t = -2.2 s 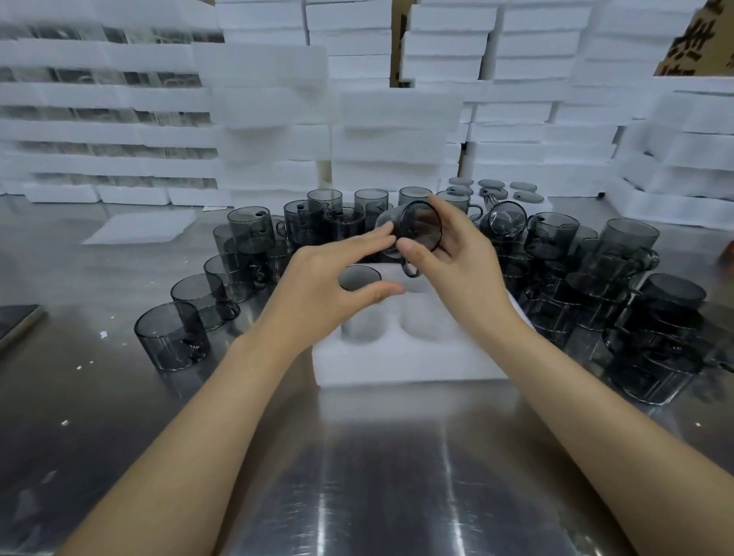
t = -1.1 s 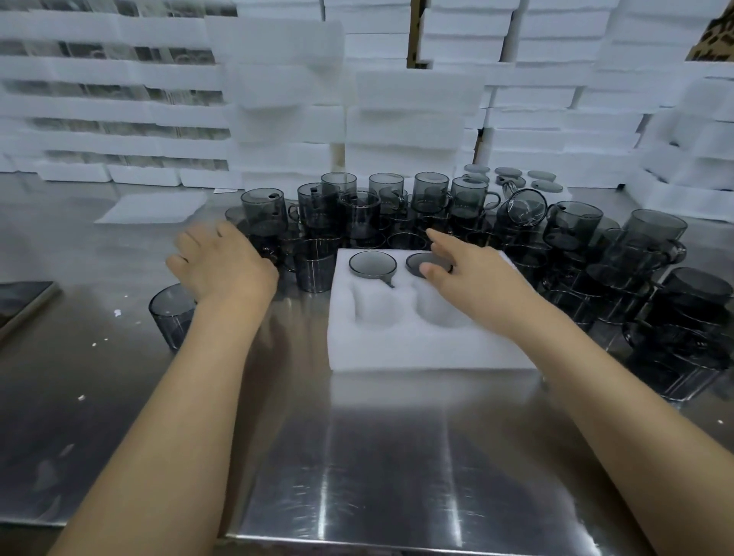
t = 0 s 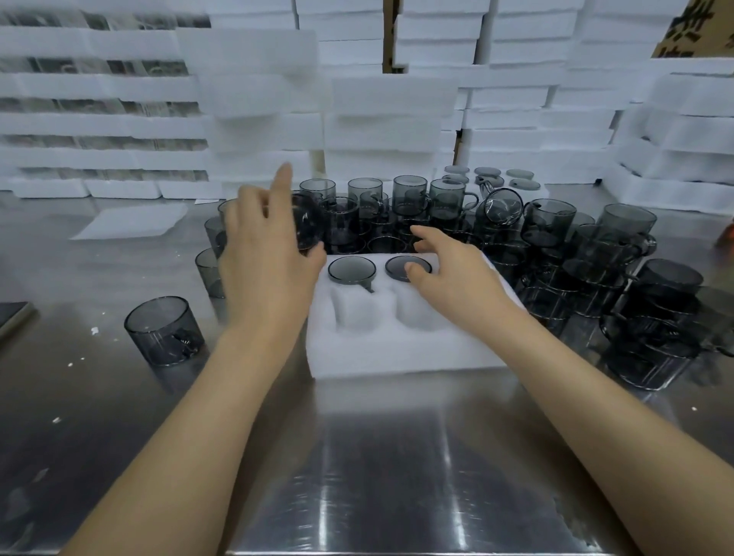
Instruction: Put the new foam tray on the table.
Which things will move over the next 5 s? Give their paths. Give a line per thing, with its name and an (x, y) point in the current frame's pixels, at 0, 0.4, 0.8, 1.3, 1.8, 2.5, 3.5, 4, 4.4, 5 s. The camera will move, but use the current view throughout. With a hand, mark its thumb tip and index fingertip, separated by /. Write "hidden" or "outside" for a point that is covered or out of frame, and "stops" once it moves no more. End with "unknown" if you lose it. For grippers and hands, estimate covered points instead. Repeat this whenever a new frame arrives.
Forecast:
smoky glass mug: (292, 224) (391, 229) (373, 231) (457, 205) (467, 250) hidden (467, 269) stops
smoky glass mug: (164, 331) (164, 331) (164, 331) (164, 331) (164, 331) (260, 310) (356, 238) (384, 234) (370, 243) (358, 292)
left hand: (318, 239)/(282, 162) (374, 263)/(369, 162) (379, 261)/(367, 187) (353, 247)/(378, 200) (208, 250)/(197, 242) (274, 292)/(240, 271) (385, 273)/(371, 195) (359, 213)/(367, 195) (374, 249)/(375, 214) (308, 218)/(325, 245)
right hand: (410, 260)/(412, 219) (401, 260)/(388, 208) (387, 260)/(391, 197) (436, 222)/(459, 181) (460, 266)/(460, 219) (428, 267)/(436, 239) (343, 295)/(360, 206) (364, 265)/(384, 206) (400, 257)/(404, 211) (364, 275)/(365, 263)

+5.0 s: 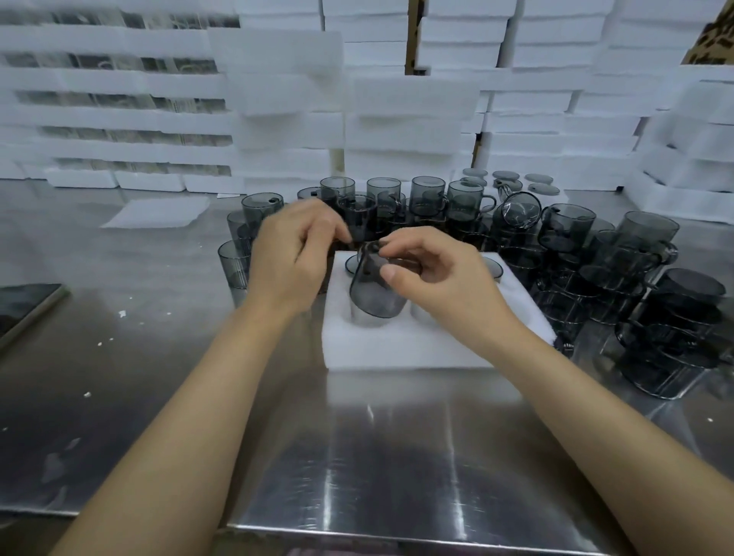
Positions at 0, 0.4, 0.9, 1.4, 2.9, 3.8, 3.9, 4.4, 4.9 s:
smoky glass mug: (378, 284) (367, 291) (363, 299) (365, 309) stops
smoky glass mug: (317, 266) (317, 266) (312, 269) (306, 257) (432, 243) (437, 297) (436, 301) (432, 308) (432, 308)
smoky glass mug: (263, 211) (263, 211) (263, 211) (263, 211) (263, 211) (263, 211) (266, 214) (281, 191) (401, 212)
left hand: (331, 214)/(346, 240) (278, 240)/(291, 225) (324, 247)/(318, 263) (298, 248)/(310, 250) (366, 225)/(355, 180) (277, 234)/(266, 199) (278, 233)/(270, 198) (282, 211)/(296, 191) (406, 236)/(399, 232)
right hand: (383, 270)/(384, 259) (374, 286)/(387, 296) (368, 293)/(389, 307) (362, 320)/(373, 330) (409, 242)/(432, 207) (420, 318)/(392, 269) (409, 321)/(393, 271) (404, 303)/(388, 271) (410, 258)/(428, 188)

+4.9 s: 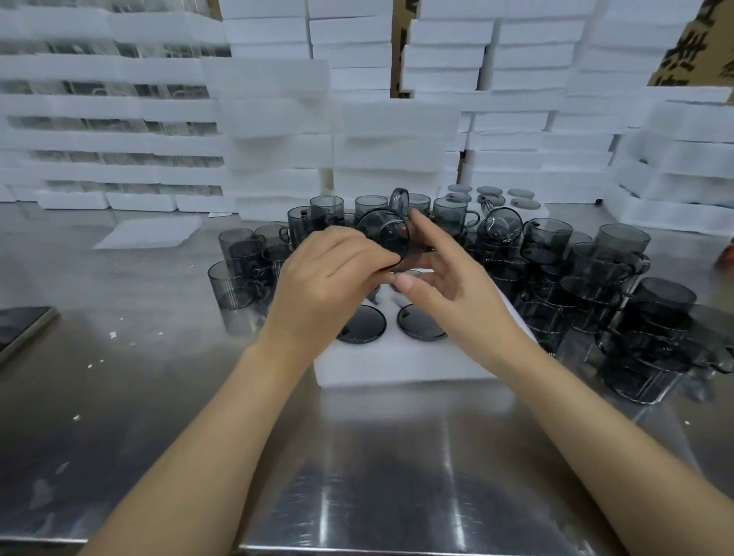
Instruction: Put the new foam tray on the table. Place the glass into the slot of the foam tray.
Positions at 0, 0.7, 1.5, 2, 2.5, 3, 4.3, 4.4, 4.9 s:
white foam tray: (421, 327) (421, 327) (421, 327) (421, 327) (421, 327) (406, 224) (494, 187) stops
white foam tray: (398, 119) (398, 119) (398, 119) (398, 119) (398, 119) (398, 119) (398, 119) (386, 112) (356, 60)
smoky glass mug: (404, 283) (404, 283) (404, 283) (404, 283) (404, 283) (417, 173) hidden hidden hidden
smoky glass mug: (451, 284) (451, 284) (451, 284) (451, 284) (458, 231) (463, 185) hidden hidden hidden
smoky glass mug: (362, 324) (362, 324) (362, 324) (362, 324) (362, 324) (392, 193) (464, 168) stops
smoky glass mug: (421, 322) (421, 322) (421, 322) (421, 322) (421, 322) (468, 204) hidden hidden hidden
smoky glass mug: (383, 232) (413, 259) (481, 308) (531, 175) stops
left hand: (390, 253)/(383, 250) (395, 282)/(400, 226) (369, 282)/(345, 302) (369, 282)/(347, 301) (319, 243)/(313, 274) (273, 243)/(290, 267) (367, 287)/(349, 301) (368, 287)/(349, 300) (358, 275)/(364, 276)
right hand: (394, 275)/(410, 207) (389, 278)/(410, 223) (473, 293)/(449, 282) (436, 269)/(422, 260) (399, 350)/(423, 335) (446, 273)/(459, 223) (411, 113)/(399, 78) (403, 131)/(398, 93) (373, 103)/(398, 87)

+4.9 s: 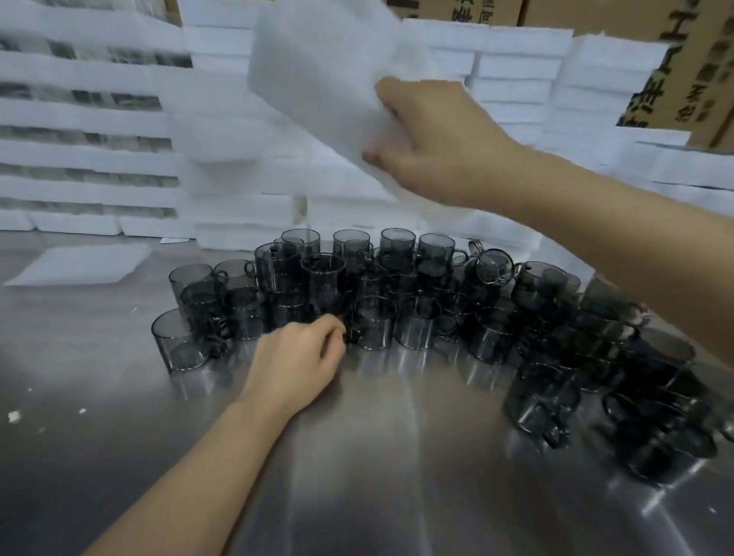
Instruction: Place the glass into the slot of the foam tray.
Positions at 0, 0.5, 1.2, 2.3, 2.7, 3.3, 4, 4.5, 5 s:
white foam tray: (361, 101) (392, 435) (436, 409) stops
smoky glass mug: (540, 401) (540, 401) (544, 374) (347, 311) (343, 323) (340, 352) (346, 350) stops
smoky glass mug: (182, 339) (182, 339) (182, 339) (182, 339) (182, 339) (182, 339) (205, 353) (354, 302) (378, 306)
left hand: (339, 327)/(346, 326) (206, 279)/(236, 282) (313, 334)/(317, 328) (343, 340)/(341, 264) (311, 317)/(324, 269) (329, 328)/(341, 329) (215, 336)/(211, 323) (319, 294)/(338, 301) (350, 325)/(333, 273)
right hand: (364, 139)/(394, 122) (382, 517)/(375, 475) (554, 376)/(572, 380) (380, 334)/(349, 268) (359, 339)/(346, 325) (352, 349)/(330, 334) (353, 354)/(339, 354) (364, 335)/(391, 237) (372, 326)/(370, 274)

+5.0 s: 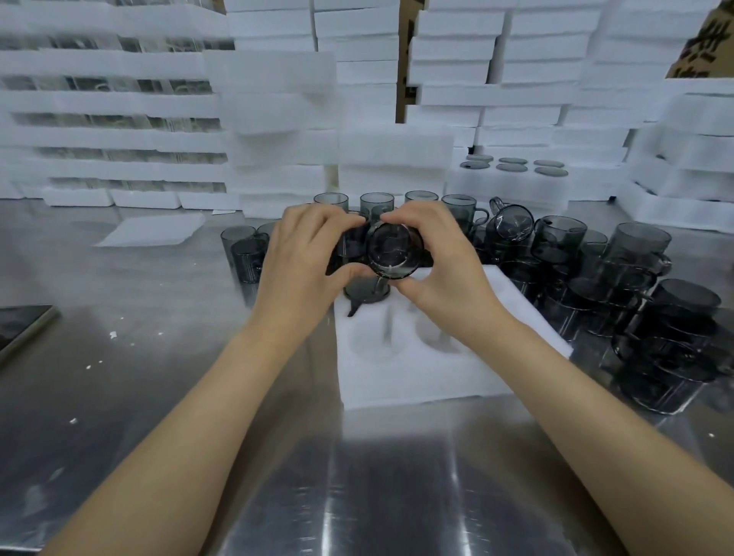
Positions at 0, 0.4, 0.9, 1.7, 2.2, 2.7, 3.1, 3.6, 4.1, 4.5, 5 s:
smoky glass mug: (393, 249) (397, 247) (388, 252) (386, 252) (419, 237) (425, 273) (412, 287) (421, 285) stops
smoky glass mug: (349, 232) (349, 232) (349, 232) (349, 232) (349, 232) (349, 232) (349, 232) (353, 244) (409, 245) (415, 256) (410, 257)
left hand: (368, 265)/(354, 220) (363, 228)/(361, 228) (407, 275)/(397, 268) (397, 279)/(386, 273) (275, 252)/(284, 254) (299, 243)/(293, 265) (324, 260)/(321, 222) (336, 263)/(352, 250) (376, 243)/(393, 247) (384, 271)/(380, 232) (388, 286)/(394, 227)
right hand: (388, 266)/(385, 217) (395, 263)/(392, 213) (397, 264)/(378, 221) (393, 267)/(384, 218) (401, 261)/(416, 199) (414, 295)/(409, 244) (412, 299)/(393, 263) (402, 300)/(390, 267) (404, 279)/(407, 203) (395, 294)/(406, 235) (401, 287)/(407, 223)

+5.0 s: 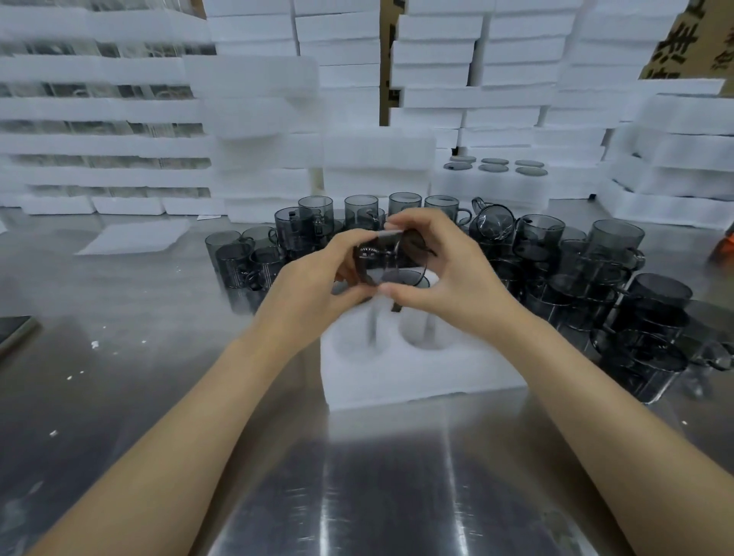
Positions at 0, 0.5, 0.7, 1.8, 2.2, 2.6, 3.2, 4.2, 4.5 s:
smoky glass mug: (390, 258) (460, 274) (461, 277) hidden hidden (449, 286) stops
smoky glass mug: (294, 227) (294, 227) (294, 227) (291, 227) (303, 232) (314, 216) (392, 253) (353, 325) (354, 329)
left hand: (372, 288)/(375, 229) (323, 251)/(323, 230) (321, 253)/(330, 255) (291, 267)/(304, 254) (284, 275)/(305, 258) (295, 244)/(313, 244) (370, 254)/(377, 260) (320, 236)/(350, 248) (302, 232)/(326, 245)
right hand: (383, 288)/(387, 225) (457, 267)/(430, 266) (451, 272)/(428, 248) (413, 285)/(407, 250) (409, 285)/(411, 251) (413, 271)/(410, 234) (399, 281)/(396, 218) (358, 343)/(357, 303) (351, 341)/(331, 283)

